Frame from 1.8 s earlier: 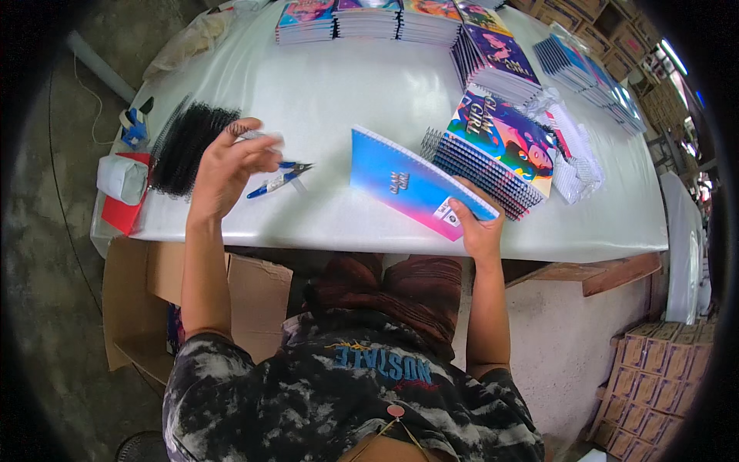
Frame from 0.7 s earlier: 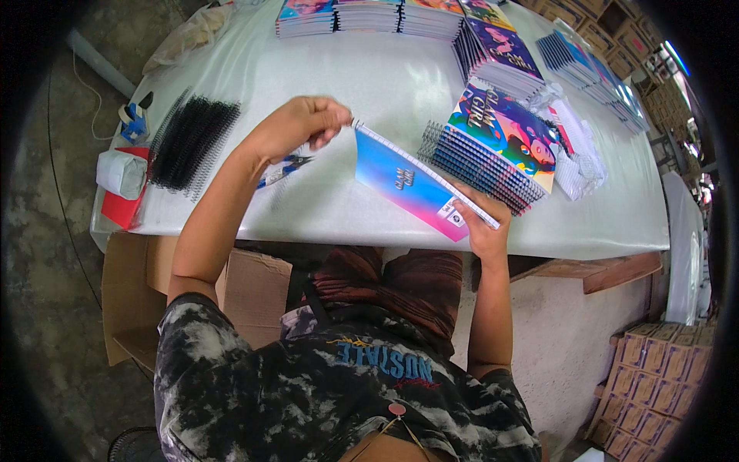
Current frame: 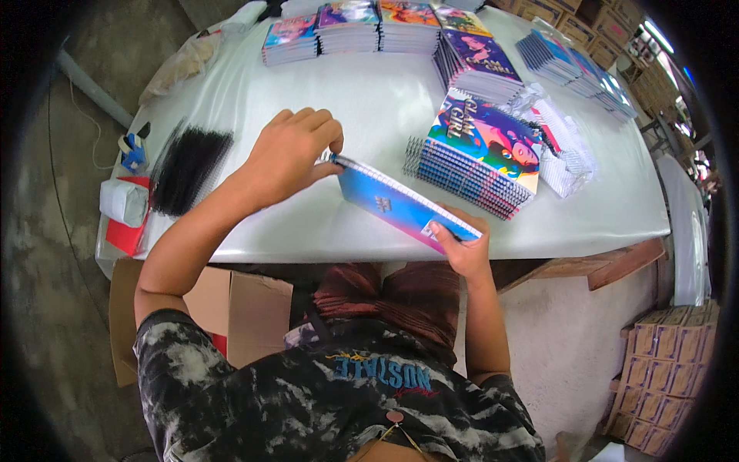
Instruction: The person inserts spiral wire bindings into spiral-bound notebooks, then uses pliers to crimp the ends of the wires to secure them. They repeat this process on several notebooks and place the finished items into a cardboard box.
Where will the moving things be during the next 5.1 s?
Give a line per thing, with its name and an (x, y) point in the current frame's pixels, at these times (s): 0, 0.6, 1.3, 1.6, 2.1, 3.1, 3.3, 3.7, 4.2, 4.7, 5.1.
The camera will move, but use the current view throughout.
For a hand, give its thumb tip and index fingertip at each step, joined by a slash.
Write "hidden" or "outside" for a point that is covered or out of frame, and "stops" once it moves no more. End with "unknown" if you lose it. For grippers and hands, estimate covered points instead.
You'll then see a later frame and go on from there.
Glam Girl notebook: (398, 204) (399, 203) (388, 220) (377, 226) (370, 233) (373, 243) (377, 234) (373, 239) (376, 231) (357, 245) (339, 199)
black spiral wire coil: (327, 156) (324, 156) (299, 159) (307, 172) (274, 172) (274, 170) (294, 176) (303, 194) (330, 190) (340, 221) (330, 181)
left hand: (334, 168)/(332, 152) (330, 154)/(342, 138) (353, 251)/(339, 182) (341, 245)/(310, 169) (344, 277)/(321, 209) (351, 288)/(337, 230) (361, 275)/(339, 202) (357, 276)/(331, 212) (379, 293)/(382, 235) (355, 273)/(363, 222) (387, 309)/(395, 251)
right hand: (433, 225)/(430, 208) (434, 224)/(430, 205) (422, 237)/(417, 219) (412, 248)/(413, 227) (395, 260)/(395, 237) (397, 260)/(398, 238) (397, 257)/(399, 235) (400, 257)/(398, 236) (398, 254)/(398, 231) (378, 260)/(378, 233) (382, 246)/(381, 219)

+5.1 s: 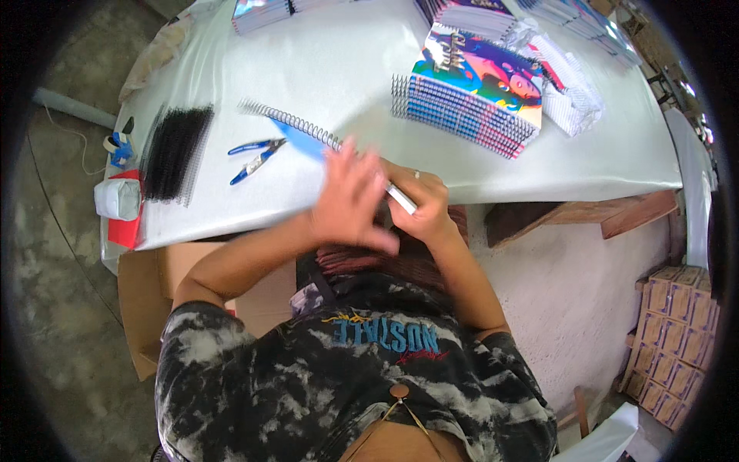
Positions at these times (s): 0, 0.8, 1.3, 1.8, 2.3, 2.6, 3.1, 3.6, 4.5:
Glam Girl notebook: (329, 150) (315, 228) (357, 166) (419, 144) (514, 3) (483, 53) (475, 66) (428, 80) (428, 80)
black spiral wire coil: (318, 133) (319, 148) (389, 138) (396, 150) (482, 73) (466, 104) (466, 106) (420, 152) hidden
stack of spiral-bound notebooks: (470, 102) (470, 102) (470, 102) (470, 102) (470, 102) (470, 102) (471, 107) (435, 143) (435, 143)
blue-handled pliers: (259, 155) (259, 155) (259, 155) (259, 155) (259, 155) (259, 155) (259, 155) (259, 155) (370, 168)
left hand: (389, 262)/(390, 198) (280, 166)/(287, 149) (349, 130)/(357, 122) (392, 132)/(391, 123) (430, 31)/(413, 23) (413, 63)/(400, 52) (428, 39)/(449, 66) (297, 81)/(289, 70) (362, 159)/(391, 159)
right hand: (376, 194)/(371, 163) (308, 149)/(312, 139) (366, 140)/(371, 139) (398, 145)/(419, 143) (561, 88)/(575, 85) (532, 114)/(544, 110) (529, 103)/(512, 97) (563, 112)/(587, 114) (367, 130)/(368, 112)

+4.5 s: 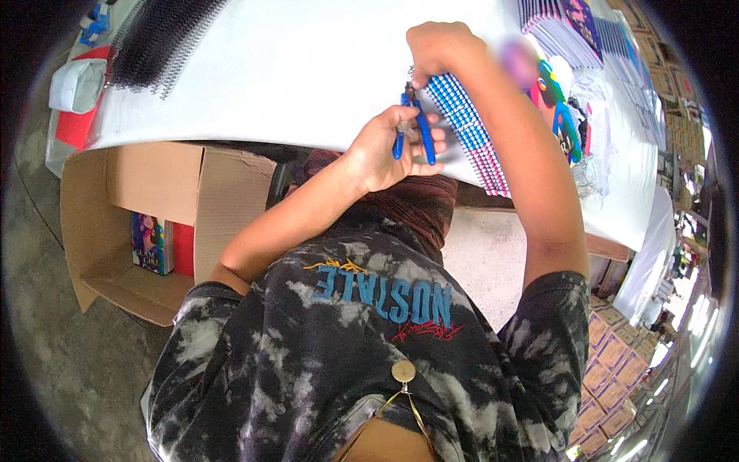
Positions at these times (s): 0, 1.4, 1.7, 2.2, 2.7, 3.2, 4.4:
blue-handled pliers: (413, 121) (417, 113) (421, 111) (421, 106) (423, 118) (434, 112) (418, 110)
left hand: (408, 108)/(437, 121) (417, 93)/(436, 127) (415, 81)/(442, 115) (412, 83)/(440, 121) (425, 82)/(443, 123) (434, 75)/(456, 118) (424, 83)/(443, 118)
right hand: (420, 77)/(426, 58) (415, 53)/(418, 50) (414, 56)/(419, 51) (415, 56)/(422, 51) (426, 53)/(432, 54) (422, 44)/(424, 44) outside

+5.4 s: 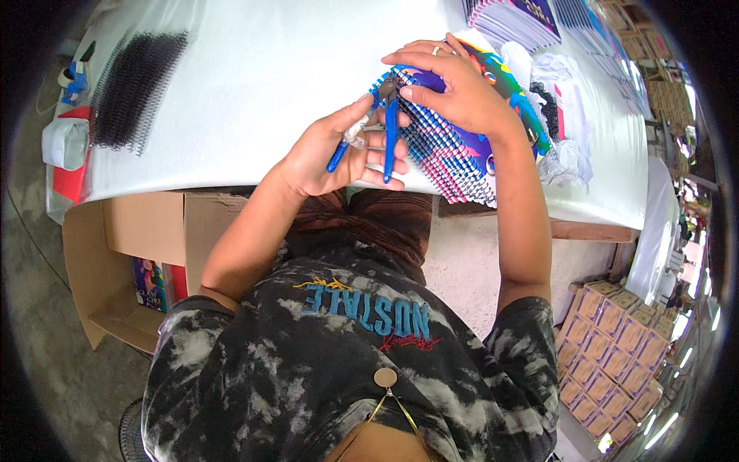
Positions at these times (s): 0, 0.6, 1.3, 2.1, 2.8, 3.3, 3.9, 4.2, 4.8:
blue-handled pliers: (375, 124) (361, 130) (358, 125) (346, 130) (348, 131) (343, 138) (351, 119) (339, 138) (347, 137)
left hand: (360, 91)/(406, 123) (352, 93)/(399, 128) (360, 100)/(382, 128) (353, 105)/(380, 135) (346, 97)/(386, 130) (361, 116)/(361, 121) (367, 120)/(344, 121) (335, 103)/(371, 138) (349, 105)/(366, 138)
right hand: (406, 92)/(390, 64) (406, 93)/(390, 65) (406, 98)/(392, 65) (406, 103)/(386, 62) (406, 102)/(403, 63) (404, 113)/(401, 61) (398, 110)/(382, 42) (398, 110)/(371, 46) (403, 106)/(373, 46)

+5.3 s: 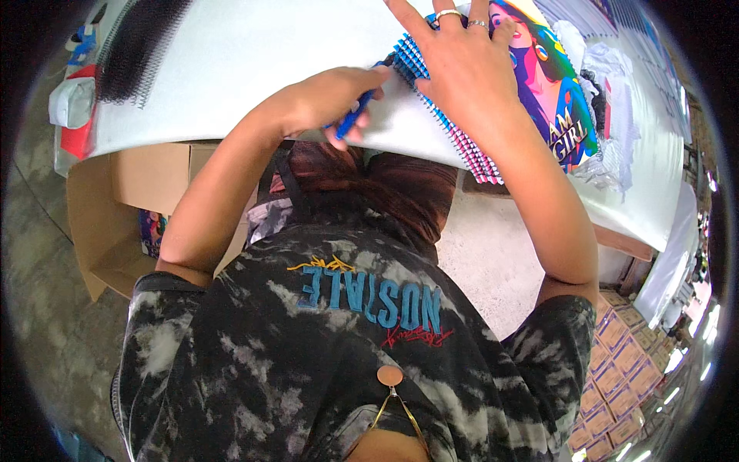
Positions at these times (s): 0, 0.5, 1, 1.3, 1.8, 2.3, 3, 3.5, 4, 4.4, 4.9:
Glam Girl notebook: (525, 81) (525, 81) (525, 81) (525, 81) (525, 81) (520, 83) (466, 52) (483, 38) (482, 57) (490, 42) (489, 37)
black spiral wire coil: hidden hidden hidden hidden (469, 102) (467, 93) outside outside (526, 20) (538, 15) (533, 10)
stack of spiral-bound notebooks: (462, 129) (462, 129) (462, 129) (462, 129) (462, 129) (506, 98) (465, 66) (462, 69) (464, 86) (464, 72) (464, 68)
blue-handled pliers: (363, 98) (358, 92) (362, 90) (377, 70) (298, 32) (275, 46) stops
left hand: (385, 70)/(376, 103) (361, 58)/(395, 96) (365, 56)/(399, 94) (385, 74)/(367, 101) (312, 52)/(288, 18) (457, 68)/(408, 49) outside outside/(402, 19) (333, 18)/(365, 47) outside/(362, 17) outside/(376, 1)

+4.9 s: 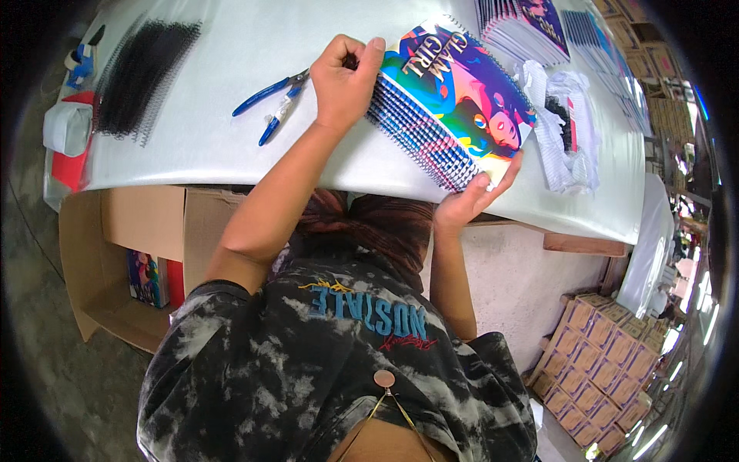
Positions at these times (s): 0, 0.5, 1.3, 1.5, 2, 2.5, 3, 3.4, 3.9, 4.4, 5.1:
Glam Girl notebook: (460, 95) (453, 68) stops
stack of spiral-bound notebooks: (439, 120) (410, 123) stops
blue-handled pliers: (275, 102) (271, 89) (351, 134) (344, 132) (346, 127) (347, 127) (354, 133) (356, 134) (352, 125) (352, 127) (359, 128)
left hand: (379, 45)/(367, 61) (280, 103)/(261, 83) (344, 109)/(377, 128) (341, 110)/(373, 133) (341, 101)/(377, 127) (344, 108)/(367, 130) (349, 111)/(383, 133) (350, 109)/(380, 136) (344, 104)/(373, 130) (347, 107)/(378, 132) (350, 102)/(380, 134)
right hand: (487, 176)/(524, 159) (358, 97)/(357, 75) (346, 89)/(353, 76) (344, 85)/(346, 74) (344, 83)/(345, 74) (346, 82)/(345, 71) (346, 75)/(351, 69) (350, 72)/(353, 65) (353, 78)/(360, 63) stops

